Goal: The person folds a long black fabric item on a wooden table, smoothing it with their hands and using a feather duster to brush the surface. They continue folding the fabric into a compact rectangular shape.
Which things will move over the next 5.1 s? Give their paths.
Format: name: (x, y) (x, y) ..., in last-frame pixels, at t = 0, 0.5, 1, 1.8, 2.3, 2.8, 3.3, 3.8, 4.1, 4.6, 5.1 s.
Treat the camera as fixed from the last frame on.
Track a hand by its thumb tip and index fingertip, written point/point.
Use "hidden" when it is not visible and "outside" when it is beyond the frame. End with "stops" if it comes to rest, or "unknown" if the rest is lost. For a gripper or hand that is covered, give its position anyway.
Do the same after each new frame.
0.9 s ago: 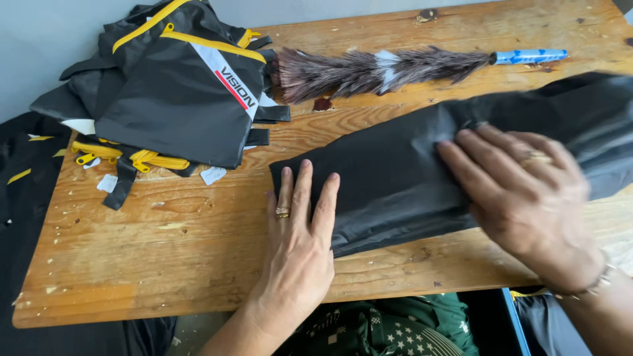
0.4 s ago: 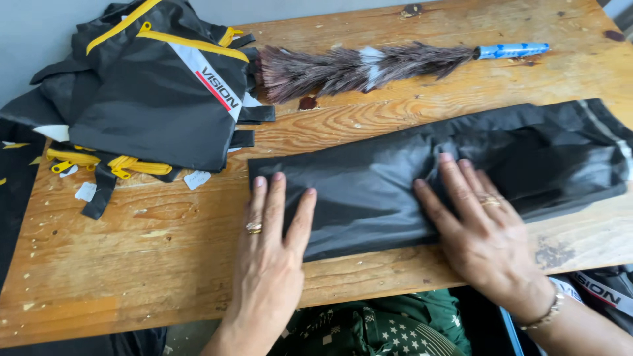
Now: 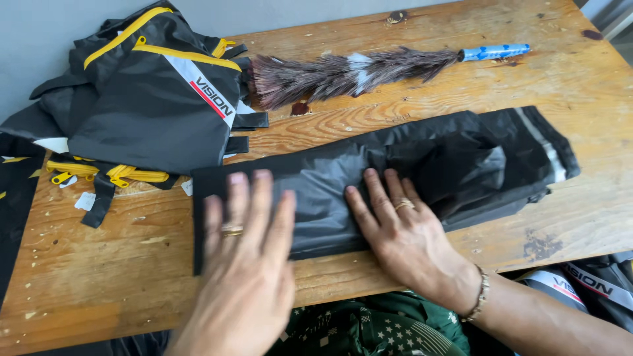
long black folded fabric with reflective stripe: (381, 190) (354, 203) (353, 204) (351, 202) (400, 197) (397, 196) (395, 198) (396, 199) (395, 199) (395, 203) (389, 201)
left hand: (286, 262)/(289, 193) (346, 203)/(330, 160) (348, 208)/(337, 168) (370, 192)/(346, 163) (403, 199)/(377, 145) (339, 206)/(302, 162) (339, 208)/(300, 164) (341, 211)/(301, 166) (336, 214)/(307, 165) (352, 218)/(315, 165) (355, 226)/(331, 168)
right hand: (374, 220)/(350, 189) (363, 240)/(345, 185) (343, 229)/(341, 166) (394, 197)/(393, 145) (376, 177)/(368, 128) (374, 187)/(365, 139) (374, 189)/(363, 142) (351, 193)/(352, 134) (301, 218)/(300, 152) (391, 192)/(392, 133) (439, 184)/(429, 166)

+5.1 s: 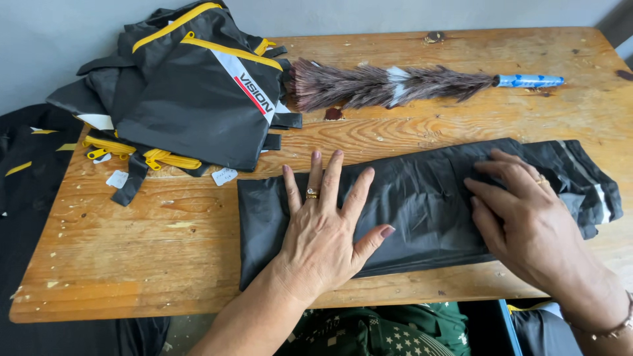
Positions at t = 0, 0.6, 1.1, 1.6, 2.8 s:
long black folded fabric with reflective stripe: (425, 210) (431, 210) (439, 210) (438, 210) (445, 208)
left hand: (391, 230)/(372, 171) (386, 235)/(377, 182) (346, 223)/(329, 174) (350, 225)/(309, 174) (351, 248)/(323, 177)
right hand: (476, 199)/(467, 181) (370, 234)/(369, 170) (375, 217)/(374, 162) (375, 218)/(375, 161) (316, 279)/(321, 197)

